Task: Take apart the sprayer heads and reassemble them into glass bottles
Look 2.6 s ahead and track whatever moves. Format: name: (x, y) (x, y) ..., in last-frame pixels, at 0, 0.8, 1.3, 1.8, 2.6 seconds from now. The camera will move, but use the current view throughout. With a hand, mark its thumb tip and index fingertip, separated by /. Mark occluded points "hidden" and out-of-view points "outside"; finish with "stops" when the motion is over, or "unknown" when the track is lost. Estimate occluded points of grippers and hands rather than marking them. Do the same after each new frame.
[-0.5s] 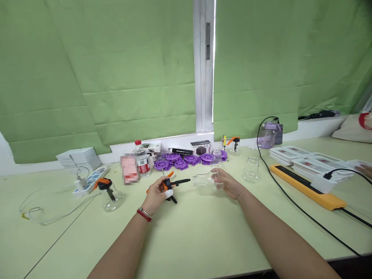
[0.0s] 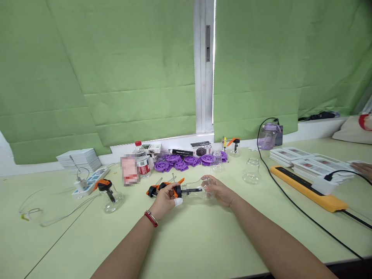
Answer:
clear glass bottle: (198, 189) (198, 190) (195, 194) (192, 194) (191, 192)
left hand: (184, 201)/(182, 185) (179, 186)/(179, 187) (176, 183)/(179, 194) (175, 184)/(178, 193) (173, 182)/(178, 190)
right hand: (205, 188)/(203, 180) (203, 193)/(202, 179) (199, 200)/(199, 183) (199, 193)/(197, 184) (201, 191)/(197, 180)

